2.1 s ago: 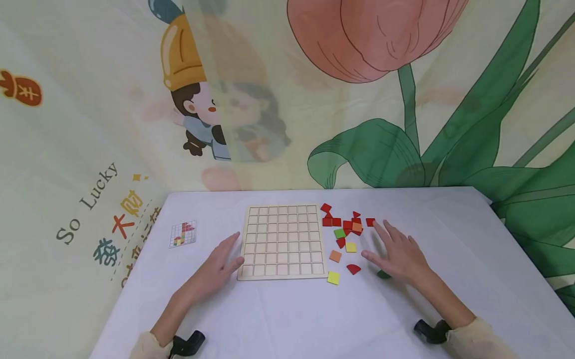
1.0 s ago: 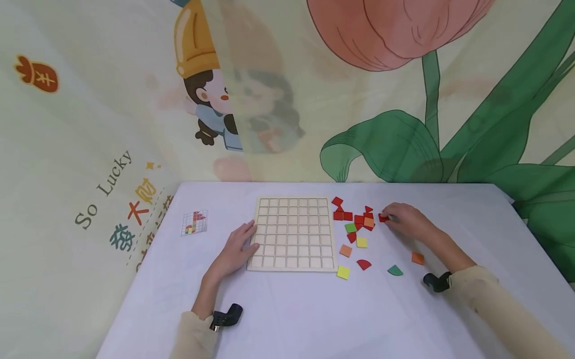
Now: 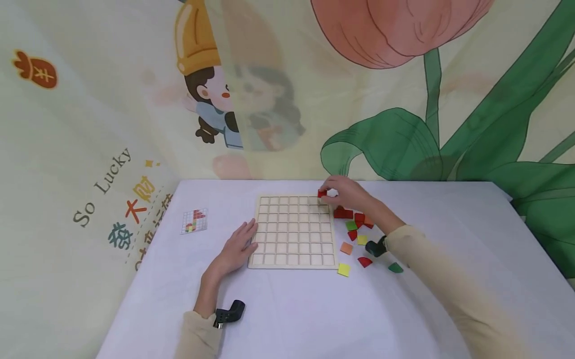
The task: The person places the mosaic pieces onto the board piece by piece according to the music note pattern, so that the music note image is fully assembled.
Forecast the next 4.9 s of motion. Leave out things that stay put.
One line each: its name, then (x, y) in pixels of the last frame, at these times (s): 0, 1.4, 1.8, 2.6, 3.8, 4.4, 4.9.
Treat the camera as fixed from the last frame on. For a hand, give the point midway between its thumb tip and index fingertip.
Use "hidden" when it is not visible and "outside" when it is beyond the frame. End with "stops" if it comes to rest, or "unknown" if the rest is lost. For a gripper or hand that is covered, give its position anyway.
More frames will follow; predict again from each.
red square tile: (323, 193) (293, 199) stops
red square tile: (348, 214) (348, 214) (348, 214) (348, 214) (346, 204) (294, 209) (293, 209)
right hand: (320, 198) (290, 203) (312, 214) (354, 243) (339, 209) (291, 213) (291, 214)

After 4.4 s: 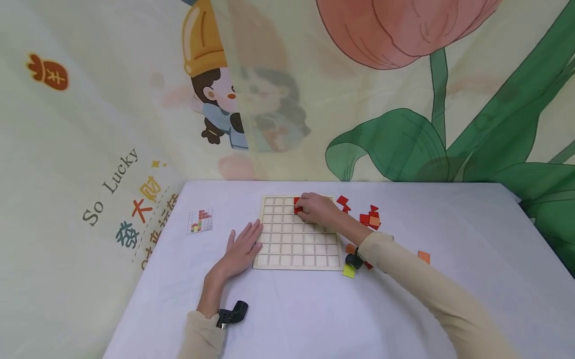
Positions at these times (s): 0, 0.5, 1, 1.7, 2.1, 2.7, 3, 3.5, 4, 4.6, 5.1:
red square tile: (364, 218) (364, 218) (364, 218) (364, 218) (364, 218) (364, 218) (365, 217) (335, 210) (296, 218) stops
right hand: (296, 214) (295, 214) (300, 223) (354, 254) (365, 226) (364, 224) (363, 225) (331, 215) (294, 222) stops

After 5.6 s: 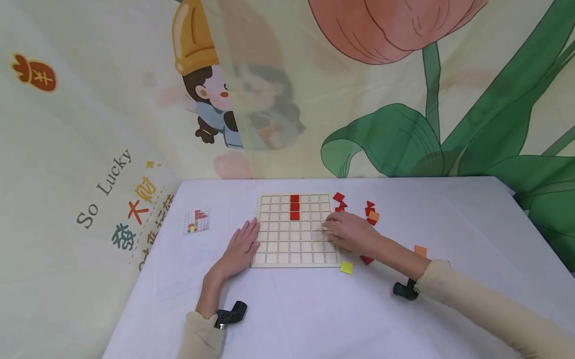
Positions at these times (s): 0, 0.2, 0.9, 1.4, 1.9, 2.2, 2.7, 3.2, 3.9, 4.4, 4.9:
red square tile: (369, 210) (369, 210) (369, 210) (369, 210) (368, 210) (365, 211) (335, 200) (306, 205) stops
orange square tile: (374, 215) (374, 215) (374, 213) (378, 204) hidden hidden hidden (374, 206) stops
right hand: (324, 233) (353, 227) (375, 219) (377, 213) (369, 214) (362, 215) (332, 204) (303, 208) (303, 210) (332, 195) (335, 200)

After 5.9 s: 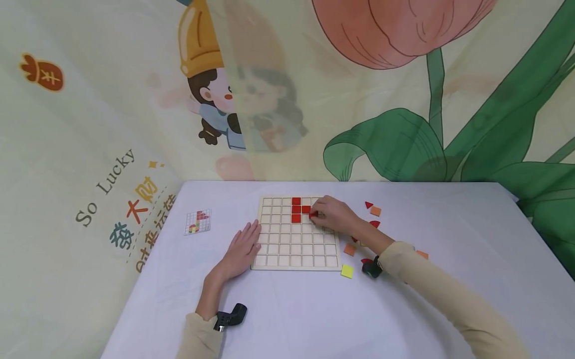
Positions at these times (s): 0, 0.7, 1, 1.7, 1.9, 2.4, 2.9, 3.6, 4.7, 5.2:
red square tile: hidden hidden hidden (342, 223) (340, 216) (317, 218) stops
red triangle tile: (368, 204) (368, 204) (368, 204) (368, 204) (368, 204) (368, 204) (368, 204) (366, 203) (340, 195) (306, 199)
right hand: (311, 218) (307, 224) (332, 223) (344, 230) (339, 222) (317, 222) (315, 223) (364, 207) (336, 201) (303, 203)

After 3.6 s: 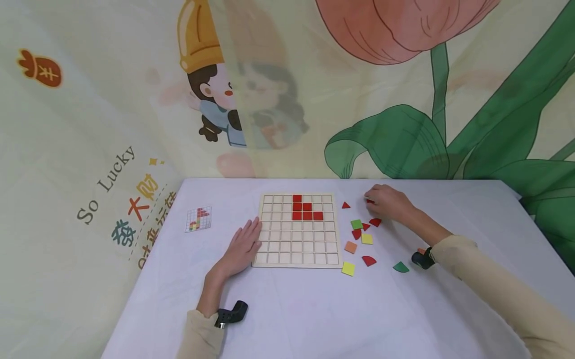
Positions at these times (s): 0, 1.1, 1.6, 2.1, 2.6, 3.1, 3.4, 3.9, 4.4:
red triangle tile: (367, 200) (342, 193) (307, 197) stops
right hand: (365, 204) (337, 198) (304, 200) (303, 202) (307, 199) (336, 253) (354, 254) (364, 233) (364, 231)

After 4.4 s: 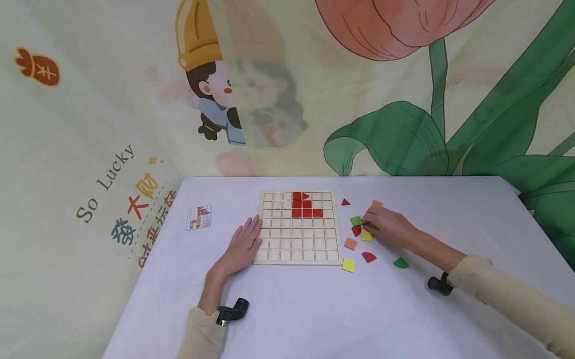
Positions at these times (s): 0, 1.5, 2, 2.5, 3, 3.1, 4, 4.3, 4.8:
red triangle tile: (365, 223) (316, 205) stops
red triangle tile: (345, 202) (345, 202) (345, 202) (345, 202) (344, 203) (341, 201) (326, 213) stops
right hand: (364, 228) (313, 207) (323, 195) (342, 198) (341, 208) (337, 209) (324, 218) (326, 218) (344, 205)

